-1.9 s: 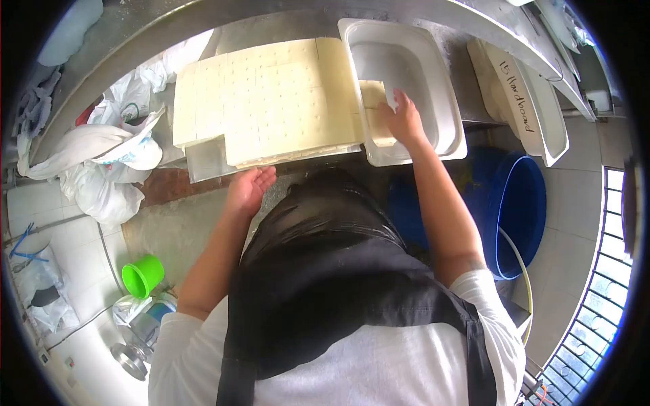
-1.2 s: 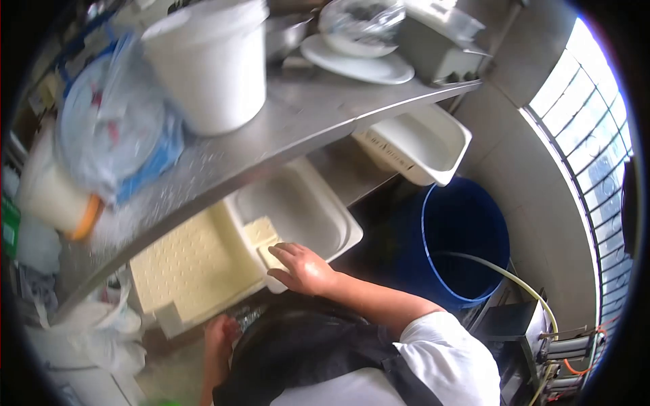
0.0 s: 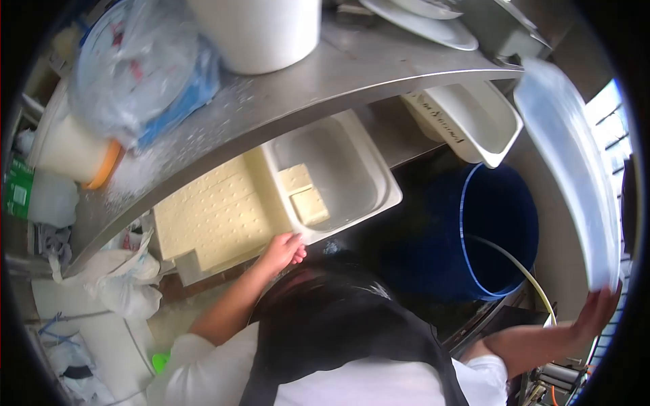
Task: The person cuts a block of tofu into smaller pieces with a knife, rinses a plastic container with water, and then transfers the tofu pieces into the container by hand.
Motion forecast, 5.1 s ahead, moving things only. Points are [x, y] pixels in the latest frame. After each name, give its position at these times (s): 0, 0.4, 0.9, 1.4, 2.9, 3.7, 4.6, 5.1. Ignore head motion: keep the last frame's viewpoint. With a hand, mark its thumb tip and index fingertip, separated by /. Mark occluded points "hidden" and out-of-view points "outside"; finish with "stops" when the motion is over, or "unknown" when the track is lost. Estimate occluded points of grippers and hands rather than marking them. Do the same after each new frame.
clear plastic container: [574, 167] [307, 214] [226, 208] [277, 217] [266, 129] [266, 129] [266, 129] hidden
white plastic water scoop: hidden hidden hidden hidden [457, 249] hidden [468, 237] [500, 228]
left hand: [300, 234]/[302, 244] [224, 199]/[272, 212] [175, 223]/[179, 204] [212, 216]/[214, 187] [441, 206]/[443, 194] [452, 233]/[459, 232] [473, 210]/[476, 194] [218, 128]/[213, 125]
right hand: [607, 286]/[613, 274] [382, 270]/[392, 268] [302, 237]/[295, 222] [350, 216]/[357, 195] [466, 232]/[468, 231] [434, 238]/[438, 239] [474, 242]/[474, 242] [539, 218]/[533, 221]

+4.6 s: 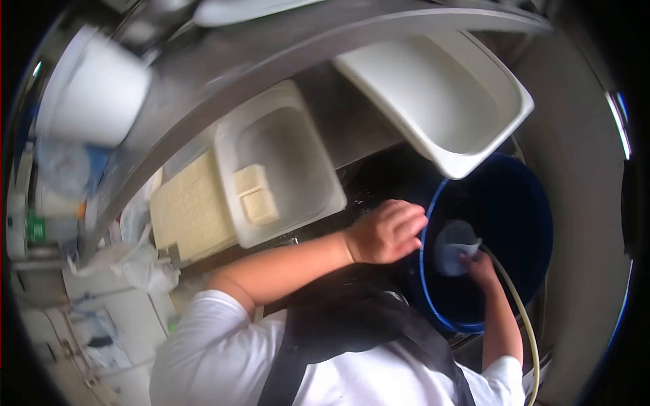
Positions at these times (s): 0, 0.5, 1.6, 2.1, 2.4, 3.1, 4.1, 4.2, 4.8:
clear plastic container: [188, 155] hidden [207, 211] [224, 195] [244, 185] [274, 163] [261, 179] [251, 180] [266, 186]
white plastic water scoop: [456, 247] [440, 275] [222, 269] [264, 269] [311, 289] [281, 274] hidden hidden hidden
left hand: [415, 236]/[420, 215] [180, 141]/[177, 138] [232, 233]/[233, 229] [234, 212]/[234, 212] [234, 183]/[236, 182] [311, 190]/[309, 164] [284, 218]/[284, 214] [283, 216]/[283, 214] [296, 168]/[293, 133]
right hand: [461, 255]/[464, 254] [493, 291]/[486, 288] [201, 262]/[215, 241] [244, 254]/[262, 222] [293, 272]/[322, 244] [258, 260]/[287, 245] [306, 231]/[312, 227] [293, 201]/[294, 206] [300, 221]/[307, 209]

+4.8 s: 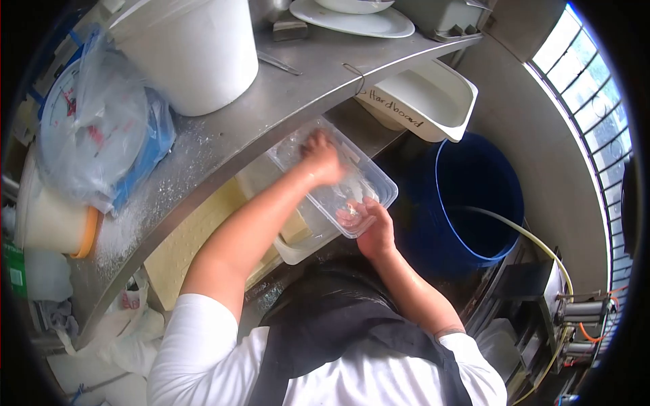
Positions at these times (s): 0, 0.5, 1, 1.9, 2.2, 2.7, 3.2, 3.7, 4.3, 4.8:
clear plastic container: [335, 178] [361, 183] [404, 227] [403, 257] [399, 247] [416, 255] [299, 183] [236, 182] [176, 182] [177, 186]
pale yellow hose: [526, 232] [526, 232] [526, 232] [526, 232] [526, 232] [526, 232] [526, 232] [526, 232] [547, 208] [545, 168]
left hand: [340, 168]/[328, 140] [399, 242]/[413, 219] [434, 296]/[436, 278] [391, 252]/[387, 242] [428, 309]/[419, 303] [404, 273]/[382, 220] [264, 207]/[258, 195] [147, 186]/[151, 184] [216, 176]/[210, 177] [291, 150]/[289, 151]
right hand: [370, 201]/[365, 196] [421, 236]/[414, 219] [461, 282]/[460, 267] [459, 296]/[454, 284] [450, 286]/[452, 273] [439, 286]/[431, 272] [367, 212]/[355, 206] [432, 231]/[426, 227] [502, 202]/[505, 200] [547, 182]/[544, 179]

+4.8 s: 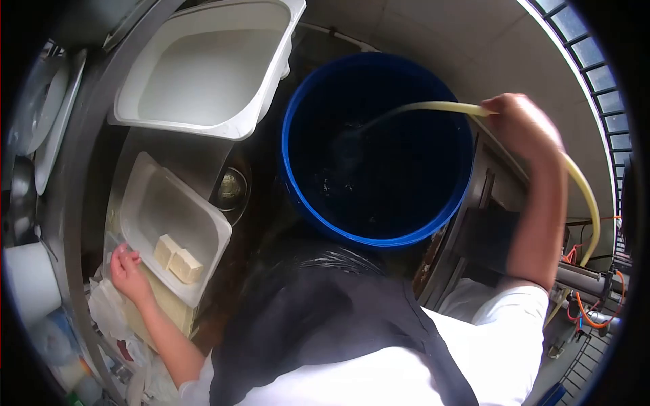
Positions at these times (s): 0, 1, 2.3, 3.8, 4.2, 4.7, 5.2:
pale yellow hose: [472, 110] [439, 180] [343, 252] stops
tofu block: [185, 266] [185, 266] [188, 261] [171, 287] stops
tofu block: hidden [162, 352] [167, 342] [145, 238] [152, 235] stops
tofu block: hidden [175, 323] [175, 323] [175, 323] [173, 324] [172, 330] [148, 311]
left hand: [122, 247]/[125, 241] [202, 315]/[199, 313] [164, 334]/[171, 331] [172, 333]/[173, 336] [167, 322]/[173, 320] [166, 326]/[169, 321] [149, 329]/[148, 316]
right hand: [495, 116]/[488, 108] [287, 191]/[284, 184] [183, 263]/[185, 252] [136, 227]/[135, 219] [150, 234]/[153, 226] [174, 319]/[163, 320] [143, 305]/[140, 286]

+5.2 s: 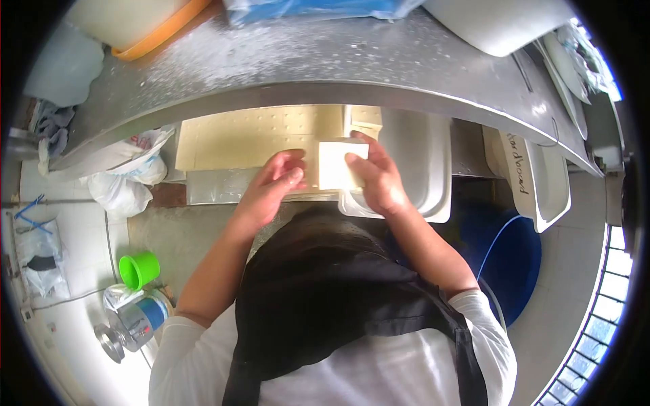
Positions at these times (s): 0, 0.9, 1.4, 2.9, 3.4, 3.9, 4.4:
tofu block: [340, 164] [391, 177] stops
tofu block: [295, 179] [299, 178] [280, 186] [389, 148] stops
tofu block: [325, 181] [325, 181] [325, 181] [325, 181] [325, 181] [319, 192] [351, 184]
left hand: [293, 168]/[299, 155] [308, 171]/[302, 169] [267, 180]/[283, 170] [256, 192]/[264, 195] [257, 204]/[264, 213] [302, 182]/[306, 187] [286, 195]/[297, 192]
right hand: [349, 155]/[350, 134] [395, 175]/[398, 167] [362, 171]/[368, 152] [337, 185]/[352, 160] [326, 213]/[337, 188] [309, 189]/[338, 178] [372, 176]/[363, 155]

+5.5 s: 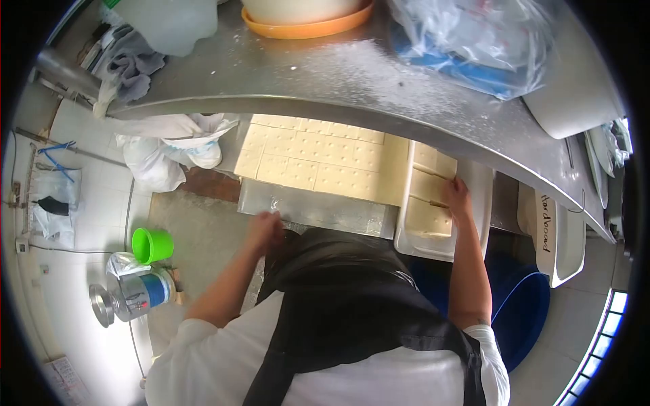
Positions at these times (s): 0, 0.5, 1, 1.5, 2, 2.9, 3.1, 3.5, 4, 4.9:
tofu block: [248, 163] [251, 166] [240, 178] [402, 203] [461, 199] stops
tofu block: [272, 168] [272, 168] [272, 168] [272, 168] [276, 169] [292, 183] [365, 185] [409, 215] [374, 209] [383, 221]
left hand: [278, 209]/[277, 217] [262, 148]/[251, 150] [233, 162]/[243, 160] [283, 153]/[282, 150] [291, 155]/[274, 153] [284, 167]/[292, 157] [341, 163]/[350, 161] [337, 190]/[340, 187] [358, 184]/[384, 193] [365, 206]/[394, 178]
right hand: [447, 179]/[448, 175] [411, 192]/[427, 174] [359, 191]/[369, 168] [422, 192]/[413, 181] [473, 193]/[476, 190] [380, 184]/[391, 161] [377, 177]/[373, 160] [426, 203]/[409, 188] [422, 213]/[412, 197] [397, 267]/[412, 197]

